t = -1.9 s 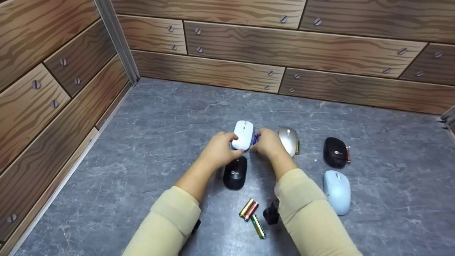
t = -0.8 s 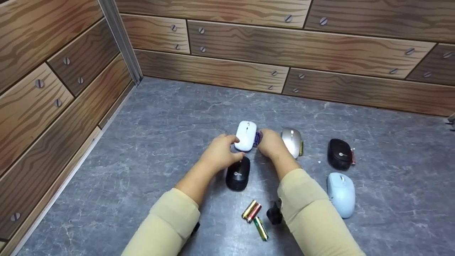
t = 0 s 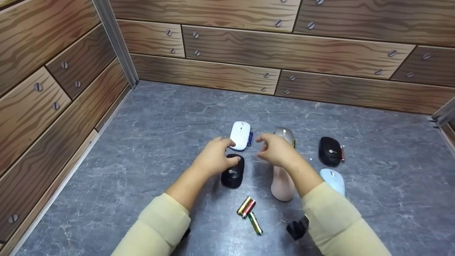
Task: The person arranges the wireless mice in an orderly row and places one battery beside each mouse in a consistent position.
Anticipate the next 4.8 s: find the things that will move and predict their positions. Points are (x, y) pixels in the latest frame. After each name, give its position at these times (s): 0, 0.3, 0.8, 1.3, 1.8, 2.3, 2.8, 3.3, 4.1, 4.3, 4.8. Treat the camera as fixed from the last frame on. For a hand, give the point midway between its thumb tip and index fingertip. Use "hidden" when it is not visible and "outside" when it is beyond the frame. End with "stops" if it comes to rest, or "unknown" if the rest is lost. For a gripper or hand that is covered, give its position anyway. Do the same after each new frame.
green and gold battery: (255, 223) (255, 223) (255, 223) (255, 223) (255, 223) (255, 224) (258, 222) (261, 208) (249, 172) stops
left hand: (244, 155) (247, 162) (251, 181) (250, 192) (249, 196) (249, 198) (250, 199) (249, 196) (239, 167) stops
right hand: (262, 151) (265, 164) (263, 188) (267, 212) (263, 226) (262, 225) (265, 225) (269, 211) (256, 176) stops

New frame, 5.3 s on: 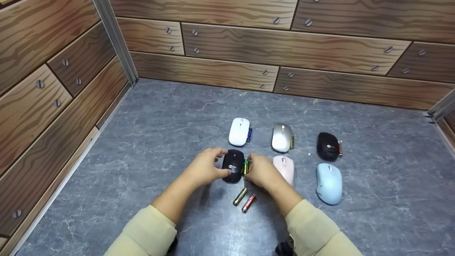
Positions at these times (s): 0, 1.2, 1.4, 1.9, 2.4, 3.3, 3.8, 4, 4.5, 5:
red battery: (249, 203) (251, 201) (250, 200) (248, 200) (250, 200) (254, 189) (262, 182) (264, 180) (277, 171) (292, 167)
left hand: (236, 164) (251, 181) (251, 183) (251, 184) (250, 185) (254, 181) (262, 175) (265, 172) (271, 166) (275, 165)
right hand: (253, 171) (256, 200) (252, 204) (257, 204) (258, 201) (262, 195) (268, 189) (270, 186) (282, 176) (295, 171)

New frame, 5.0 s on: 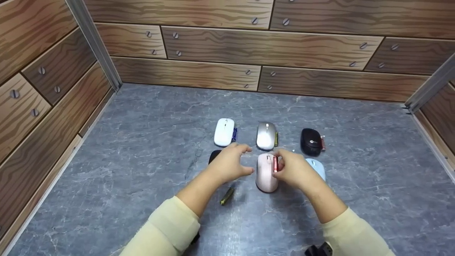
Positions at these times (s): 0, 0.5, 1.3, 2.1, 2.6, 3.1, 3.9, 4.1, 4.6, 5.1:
red battery: (275, 164) (283, 167) (281, 170) stops
left hand: (260, 162) (262, 165) (261, 169) (258, 169) (253, 169) (243, 171) (233, 174) stops
right hand: (279, 167) (287, 171) (285, 177) (287, 177) (287, 167) (268, 170) (241, 192) (236, 196) (233, 197) (240, 196)

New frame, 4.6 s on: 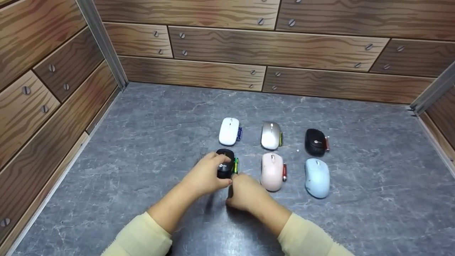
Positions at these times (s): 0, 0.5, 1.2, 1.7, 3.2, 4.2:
gold and black battery: (230, 192) (234, 191) (249, 177) (273, 162) (336, 170) (331, 179)
left hand: (237, 173) (238, 173) (239, 169) (247, 159) (278, 164) (278, 168)
right hand: (238, 196) (244, 195) (257, 183) (280, 166) (338, 175) (332, 183)

